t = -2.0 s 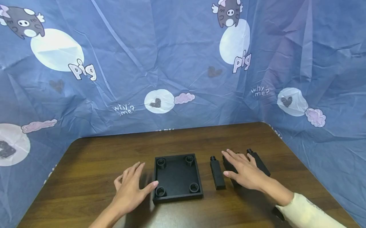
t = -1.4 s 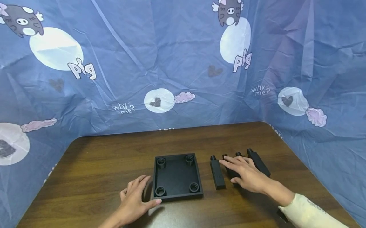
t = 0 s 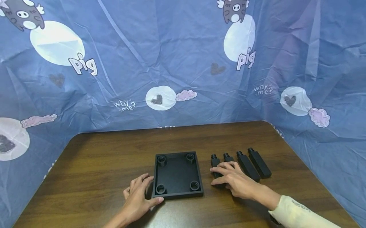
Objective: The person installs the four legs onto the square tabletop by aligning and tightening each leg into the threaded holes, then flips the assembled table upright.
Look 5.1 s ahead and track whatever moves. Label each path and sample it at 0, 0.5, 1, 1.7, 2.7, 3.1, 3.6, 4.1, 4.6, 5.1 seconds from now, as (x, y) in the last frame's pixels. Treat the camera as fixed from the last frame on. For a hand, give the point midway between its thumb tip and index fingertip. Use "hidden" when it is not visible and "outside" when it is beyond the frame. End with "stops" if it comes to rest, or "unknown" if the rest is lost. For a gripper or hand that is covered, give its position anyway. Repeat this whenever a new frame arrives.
black table leg: (217, 171) (217, 171) (216, 169) (220, 166) (210, 149) (205, 147) (189, 149) (175, 146) (169, 144) (164, 146)
right hand: (215, 181) (214, 181) (214, 181) (213, 163) (207, 138) (202, 137) (187, 138) (172, 135) (167, 134) (162, 135)

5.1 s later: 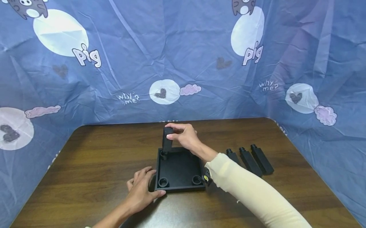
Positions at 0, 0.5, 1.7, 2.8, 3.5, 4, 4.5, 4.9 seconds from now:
right hand: (165, 130) (162, 133) (158, 138) stops

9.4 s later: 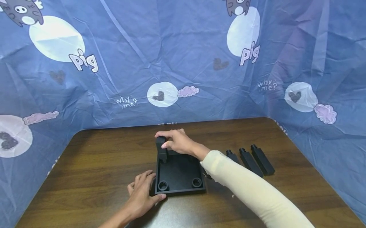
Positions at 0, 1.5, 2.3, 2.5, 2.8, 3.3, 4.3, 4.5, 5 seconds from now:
right hand: (158, 140) (191, 139) (219, 147) (224, 150) (228, 157) (236, 164) (235, 172) (234, 172) (227, 163)

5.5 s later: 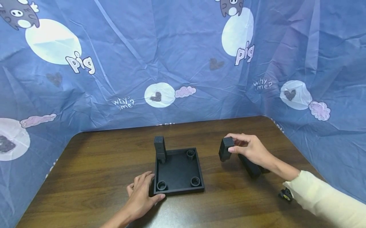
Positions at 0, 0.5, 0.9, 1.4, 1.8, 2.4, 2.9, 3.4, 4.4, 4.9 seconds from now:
black table leg: (226, 149) (221, 148) (213, 147) (206, 144) (197, 142) (191, 143) stops
right hand: (223, 142) (218, 142) (211, 141) (204, 137) (195, 134) (189, 134) (189, 135) (188, 138) (185, 136) (188, 139)

